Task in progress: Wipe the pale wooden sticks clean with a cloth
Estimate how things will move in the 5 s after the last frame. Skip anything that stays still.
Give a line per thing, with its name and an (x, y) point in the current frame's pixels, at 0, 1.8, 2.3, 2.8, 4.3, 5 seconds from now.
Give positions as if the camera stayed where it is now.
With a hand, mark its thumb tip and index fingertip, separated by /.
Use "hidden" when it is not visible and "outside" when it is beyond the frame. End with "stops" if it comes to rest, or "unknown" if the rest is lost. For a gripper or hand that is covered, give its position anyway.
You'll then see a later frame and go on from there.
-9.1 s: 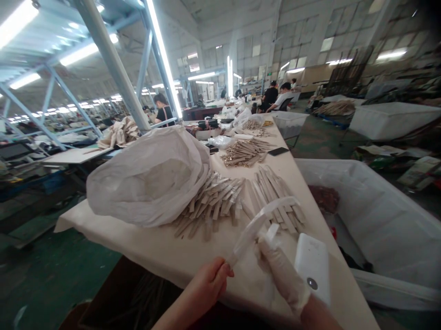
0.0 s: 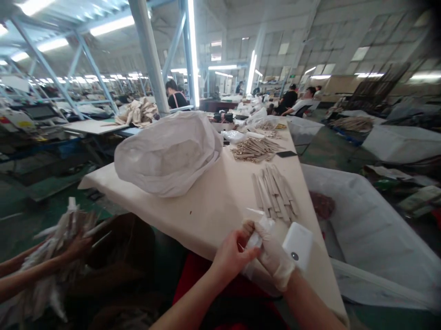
translucent white plastic wrap: (259, 231) (270, 178) hidden hidden hidden hidden
bundle of pale flat sticks: (274, 193) (238, 193) (236, 196) (232, 200) hidden hidden
left hand: (256, 250)/(247, 243) (237, 182)/(232, 177) unknown
right hand: (252, 221)/(251, 224) (261, 183)/(263, 187) unknown

